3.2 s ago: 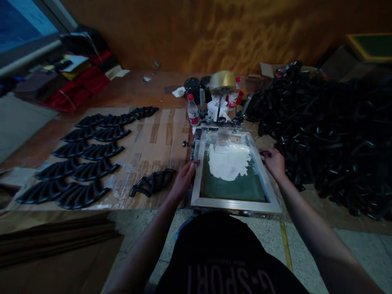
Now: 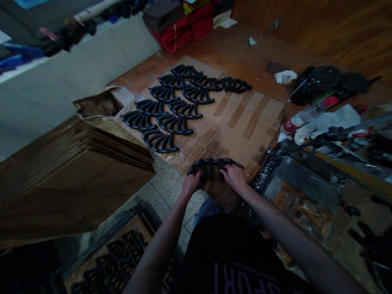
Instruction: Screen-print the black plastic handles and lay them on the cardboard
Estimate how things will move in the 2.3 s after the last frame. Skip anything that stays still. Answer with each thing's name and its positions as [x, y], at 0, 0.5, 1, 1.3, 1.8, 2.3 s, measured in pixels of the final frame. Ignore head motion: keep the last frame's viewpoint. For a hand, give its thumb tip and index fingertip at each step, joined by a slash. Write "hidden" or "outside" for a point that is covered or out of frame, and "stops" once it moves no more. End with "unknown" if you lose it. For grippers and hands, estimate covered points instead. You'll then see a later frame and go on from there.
fanned bunch of black plastic handles: [212, 167] [210, 161] [208, 160] [209, 158] [209, 156] [207, 133]
left hand: [200, 171]/[200, 181] [200, 162]/[198, 170] [200, 162]/[198, 169] [200, 161]/[197, 166] [217, 168]/[215, 161] [184, 142]/[202, 138]
right hand: [223, 170]/[226, 170] [219, 167]/[225, 167] [219, 165]/[225, 165] [218, 164]/[223, 163] [219, 165]/[221, 161] [238, 172]/[235, 168]

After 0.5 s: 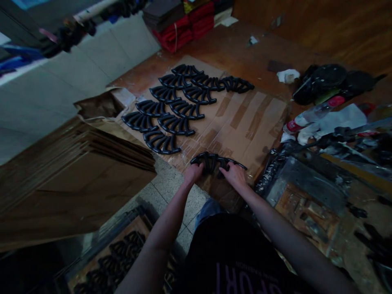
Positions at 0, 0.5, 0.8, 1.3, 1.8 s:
fanned bunch of black plastic handles: [213, 163] [211, 162] [212, 160] [212, 158] [212, 136]
black plastic handle: [238, 164] [239, 165] [240, 165] [240, 167] [244, 170]
left hand: [202, 164]/[200, 171] [202, 164]/[200, 170] [202, 162]/[199, 167] [219, 170]/[217, 162] [187, 144]/[205, 140]
right hand: [222, 169]/[227, 168] [222, 166]/[228, 166] [220, 165]/[226, 164] [222, 167]/[224, 162] [242, 174]/[238, 170]

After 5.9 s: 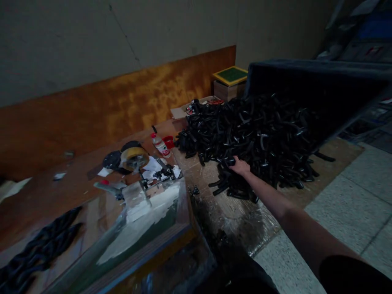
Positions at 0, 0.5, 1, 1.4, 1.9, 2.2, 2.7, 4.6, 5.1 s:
aluminium screen-printing frame with green mesh: [135, 237] [135, 237] [135, 237] [138, 232] [131, 241] [126, 247] [123, 247] [134, 237] [134, 237]
handful of black plastic handles: [230, 167] [222, 194] [222, 203] stops
black plastic handle: hidden hidden [185, 227] [175, 243] [170, 249] [167, 253] [165, 257] hidden [162, 258]
white tissue: hidden hidden hidden hidden hidden hidden hidden [197, 181] [185, 239]
right hand: [229, 167]/[233, 159] [222, 189]/[221, 185] [188, 232]/[182, 233] [177, 248]/[169, 252] unknown

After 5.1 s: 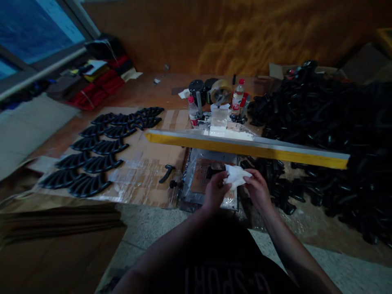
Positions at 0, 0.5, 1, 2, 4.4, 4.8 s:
aluminium screen-printing frame with green mesh: [233, 142] [233, 142] [233, 142] [233, 142] [231, 142] [221, 173]
black plastic handle: [214, 172] [214, 172] [205, 174] [205, 175] [216, 172] hidden
white tissue: [236, 176] [229, 176] [210, 170] [208, 171] hidden hidden
left hand: [233, 185]/[228, 174] [213, 182]/[212, 176] [208, 180]/[205, 175] [207, 180]/[206, 175] [177, 138]/[183, 141] [176, 162]/[187, 167]
right hand: [245, 177]/[246, 171] [226, 175]/[227, 174] [211, 171]/[210, 171] [210, 174]/[209, 172] [223, 176]/[222, 173] [258, 151]/[256, 151]

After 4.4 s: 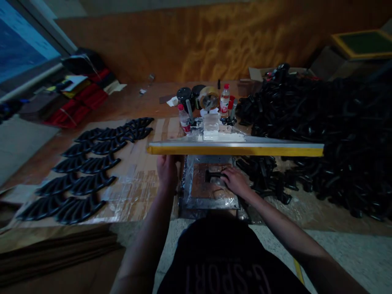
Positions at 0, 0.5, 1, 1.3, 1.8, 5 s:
aluminium screen-printing frame with green mesh: [225, 145] [224, 173] [219, 176] [220, 176] [219, 174] [225, 176]
small ink-covered squeegee: [211, 125] [211, 125] [210, 150] [212, 154] [205, 163] [212, 145]
black plastic handle: [214, 175] hidden hidden hidden hidden [155, 186]
left hand: [174, 147]/[179, 149] [175, 170]/[186, 174] [190, 186]/[190, 177] [190, 186]/[190, 177] [191, 187]/[189, 177] [184, 173]/[189, 170]
right hand: [221, 178]/[220, 175] [251, 150]/[248, 150] [211, 155]/[211, 147] [216, 159]/[217, 155] [206, 165]/[207, 162] [247, 156]/[244, 152]

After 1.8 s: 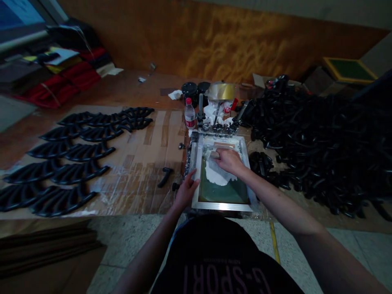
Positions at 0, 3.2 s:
small ink-covered squeegee: [214, 158] [223, 140]
left hand: [198, 180]/[195, 170] [196, 165]/[198, 163]
right hand: [215, 160]/[215, 157] [252, 154]/[249, 151]

